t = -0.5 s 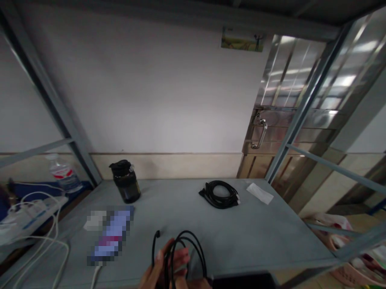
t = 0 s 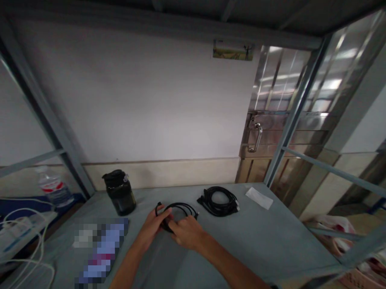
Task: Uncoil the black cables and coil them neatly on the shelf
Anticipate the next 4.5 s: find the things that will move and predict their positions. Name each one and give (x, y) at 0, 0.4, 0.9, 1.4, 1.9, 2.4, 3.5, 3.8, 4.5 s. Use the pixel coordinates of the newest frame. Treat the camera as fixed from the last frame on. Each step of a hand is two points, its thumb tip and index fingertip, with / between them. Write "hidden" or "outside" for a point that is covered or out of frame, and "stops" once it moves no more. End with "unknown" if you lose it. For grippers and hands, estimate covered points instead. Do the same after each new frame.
black cable: (177, 217) (176, 212) (178, 207) (174, 208) stops
left hand: (173, 209)/(170, 212) (176, 200)/(172, 201) (172, 197)/(169, 194) (163, 203)/(163, 195) (162, 196)/(161, 193) (161, 195)/(160, 194) (161, 195)/(161, 194) (163, 195)/(163, 195) (165, 195)/(165, 195)
right hand: (169, 235)/(168, 222) (168, 235)/(173, 226) (181, 223)/(177, 217) (191, 213)/(184, 202) (192, 205)/(188, 203) (191, 206)/(188, 204) (242, 195)/(238, 203) (244, 194)/(237, 201) (230, 201)/(235, 202)

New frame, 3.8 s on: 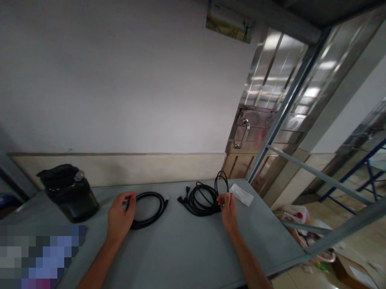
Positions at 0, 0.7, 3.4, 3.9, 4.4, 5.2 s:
black cable: (221, 189) (220, 191) (209, 255) (181, 260) (148, 266) (147, 199)
right hand: (228, 193)/(220, 199) (213, 201)/(217, 201) (308, 248)/(293, 247) unknown

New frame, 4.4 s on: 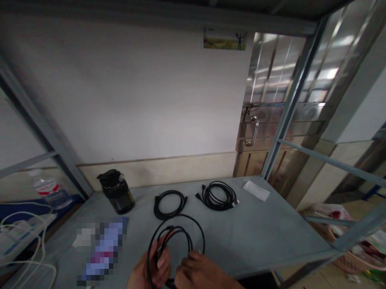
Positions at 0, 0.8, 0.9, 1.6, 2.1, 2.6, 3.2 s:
black cable: (176, 245) (170, 195) (169, 195) (171, 196) (167, 199) (169, 203) (170, 201)
left hand: (161, 243)/(164, 245) (164, 193)/(163, 196) (163, 193)/(163, 195) (165, 197)/(161, 191) (162, 194)/(153, 191) (161, 198)/(153, 195) (156, 197)/(153, 196)
right hand: outside/(176, 282) (178, 213)/(174, 209) (180, 210)/(173, 208) (186, 205)/(179, 202) (182, 205)/(181, 187) (186, 206)/(180, 191) (189, 199)/(185, 197)

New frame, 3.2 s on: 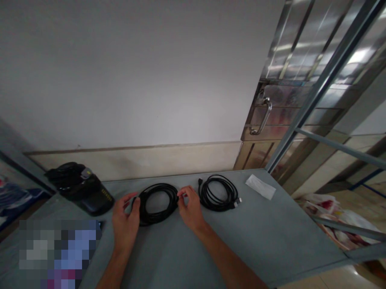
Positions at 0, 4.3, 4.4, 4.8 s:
black cable: (220, 192) outside outside (157, 227)
right hand: (182, 198)/(177, 196) outside outside (155, 272)/(160, 260)

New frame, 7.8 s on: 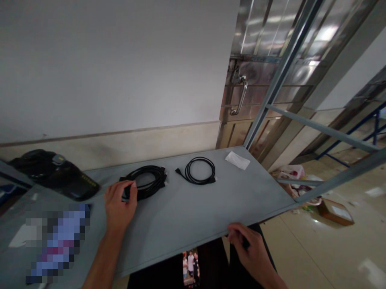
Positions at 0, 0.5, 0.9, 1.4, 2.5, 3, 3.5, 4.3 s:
black cable: (200, 170) (199, 171) (201, 172) (203, 174) (195, 199) (197, 239) (189, 222) (154, 176)
left hand: (136, 186)/(135, 184) (135, 186)/(136, 184) (137, 186)/(137, 183) (167, 196)/(169, 189) (126, 220)/(125, 209) unknown
right hand: (231, 231)/(226, 232) (190, 185)/(194, 177) (190, 187)/(196, 184) (196, 182)/(197, 188) (277, 187)/(269, 201) (326, 191)/(317, 206) (222, 214)/(207, 211) (128, 205)/(139, 187)

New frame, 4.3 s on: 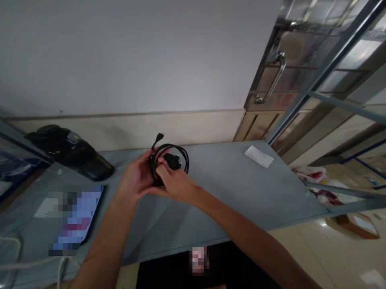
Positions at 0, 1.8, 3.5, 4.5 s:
black cable: (169, 164) (171, 170) (236, 153) (236, 152)
left hand: (153, 150)/(159, 150) (161, 161)/(160, 156) (162, 160)/(162, 159) (165, 161)/(165, 160)
right hand: (143, 192)/(153, 173) (164, 192)/(169, 181) (240, 143)/(248, 155) (240, 142)/(248, 154)

